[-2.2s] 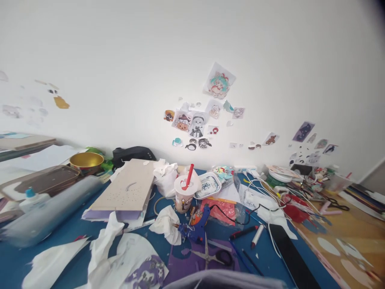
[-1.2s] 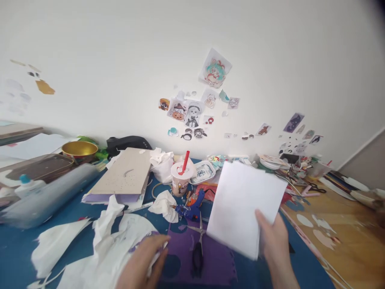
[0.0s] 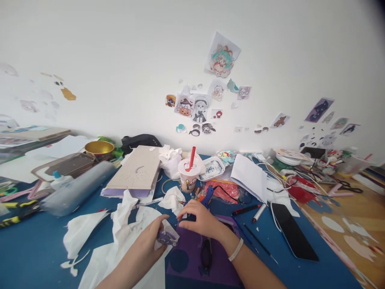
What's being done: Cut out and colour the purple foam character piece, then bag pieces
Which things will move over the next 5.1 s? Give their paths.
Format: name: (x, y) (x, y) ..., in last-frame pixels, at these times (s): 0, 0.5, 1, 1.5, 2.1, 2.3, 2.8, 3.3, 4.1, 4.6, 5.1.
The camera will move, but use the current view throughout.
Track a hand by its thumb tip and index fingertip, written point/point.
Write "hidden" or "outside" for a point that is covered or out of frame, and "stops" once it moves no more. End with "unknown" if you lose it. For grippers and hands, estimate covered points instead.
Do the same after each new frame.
purple foam character piece: (167, 235) (193, 194) (193, 202) (192, 203) (193, 201) (194, 201) (194, 201) (193, 204) (191, 203) (199, 216) (267, 248)
left hand: (161, 243)/(169, 220) (192, 202)/(190, 203) (190, 204)/(187, 212) (187, 199)/(186, 214) (186, 198)/(187, 210) (185, 196)/(185, 208) (187, 197)/(183, 207) (186, 198)/(186, 206) (185, 198)/(184, 207) (197, 213)/(192, 223) outside/(238, 267)
right hand: (178, 224)/(177, 222) (203, 188)/(204, 197) (199, 192)/(202, 202) (199, 192)/(202, 202) (200, 191)/(203, 201) (201, 190)/(203, 200) (200, 192)/(203, 202) (199, 192)/(199, 202) (198, 195)/(198, 208) (215, 209)/(208, 211) (280, 245)/(284, 265)

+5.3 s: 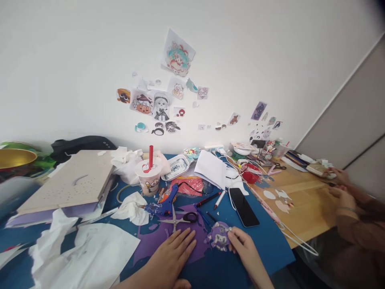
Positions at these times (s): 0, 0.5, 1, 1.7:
purple foam character piece: (220, 236) (197, 238) (187, 226) (199, 220)
left hand: outside/(201, 242) (181, 269)/(186, 228) outside/(190, 248) outside/(208, 277)
right hand: (227, 230)/(231, 245) (201, 230)/(209, 242) (197, 219)/(198, 229) (206, 215)/(201, 218)

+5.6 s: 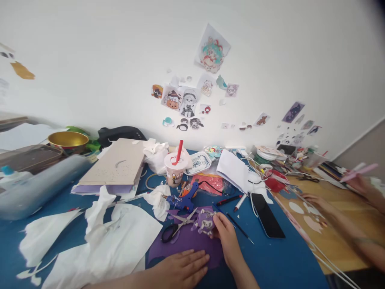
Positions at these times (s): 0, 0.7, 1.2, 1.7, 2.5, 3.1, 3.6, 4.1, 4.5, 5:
purple foam character piece: (205, 222) (207, 249) (209, 246) (214, 245) (215, 246) (213, 247) (210, 248) (210, 248) (212, 247) (214, 246)
black-handled scissors: (183, 223) (183, 223) (183, 223) (183, 223) (183, 223) (183, 223) (183, 223) (200, 221) (225, 221) (234, 199)
right hand: (212, 215)/(213, 226) (212, 238)/(205, 234) (215, 234)/(208, 233) (224, 247)/(217, 242) (224, 243)/(217, 240) (224, 246)/(217, 245) (226, 243)/(221, 238) (205, 235)/(214, 218) (219, 226)/(227, 206) (229, 201)/(229, 193)

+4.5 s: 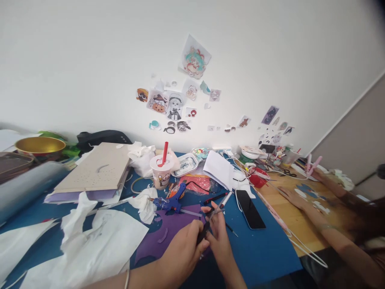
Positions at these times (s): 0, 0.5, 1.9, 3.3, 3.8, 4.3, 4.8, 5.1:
purple foam character piece: (196, 244) (199, 243) (159, 198) stops
black-handled scissors: (209, 218) (218, 196) (174, 204) stops
left hand: (202, 240)/(203, 240) (193, 256)/(195, 240) (167, 196)/(164, 199) (166, 197)/(163, 200) (166, 198)/(164, 201) stops
right hand: (203, 223)/(211, 203) (212, 199)/(213, 191) (171, 215)/(169, 212) (171, 222)/(174, 216) (172, 221)/(171, 215) (172, 224)/(175, 216) (172, 222)/(171, 214) (170, 223)/(172, 214)

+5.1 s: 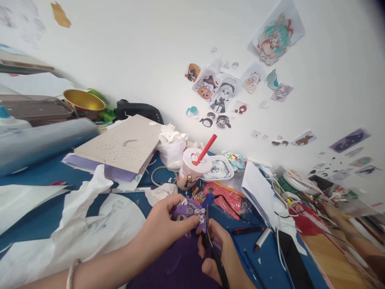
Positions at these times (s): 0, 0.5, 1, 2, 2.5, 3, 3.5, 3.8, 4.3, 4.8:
purple foam character piece: (189, 214) (190, 213) (190, 214) (191, 216) (184, 202) (194, 222) (197, 235) (198, 237) (202, 248) (195, 224)
black-handled scissors: (208, 236) (208, 236) (208, 239) (209, 243) (218, 241) (207, 277) stops
left hand: (199, 217)/(194, 218) (200, 216)/(194, 217) (201, 218)/(195, 218) (202, 223)/(197, 218) (196, 202)/(191, 196) (206, 224)/(199, 219) (209, 243)/(204, 234) (211, 248)/(206, 239) (218, 257)/(207, 247) (213, 229)/(206, 220)
right hand: (204, 272)/(196, 237) (203, 271)/(200, 238) (203, 272)/(198, 238) (204, 279)/(198, 239) (207, 257)/(208, 213) (215, 236)/(208, 226) (214, 235)/(213, 244) (217, 238)/(215, 250) (228, 251)/(214, 251) (241, 231)/(240, 229)

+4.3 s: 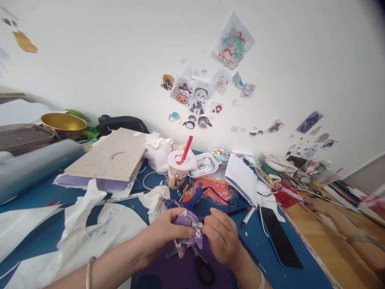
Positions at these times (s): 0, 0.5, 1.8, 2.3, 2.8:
purple foam character piece: (189, 229) (181, 211) (163, 217) (162, 223) (161, 226)
black-handled scissors: (196, 253) (196, 253) (188, 230) (175, 245) (177, 244)
left hand: (200, 230)/(193, 227) (193, 210)/(190, 207) (164, 204)/(167, 207) (171, 218)/(166, 211) (172, 221)/(169, 214)
right hand: (211, 227)/(199, 230) (224, 212)/(224, 211) (181, 246)/(184, 223) (179, 275)/(169, 245) (175, 268)/(174, 245)

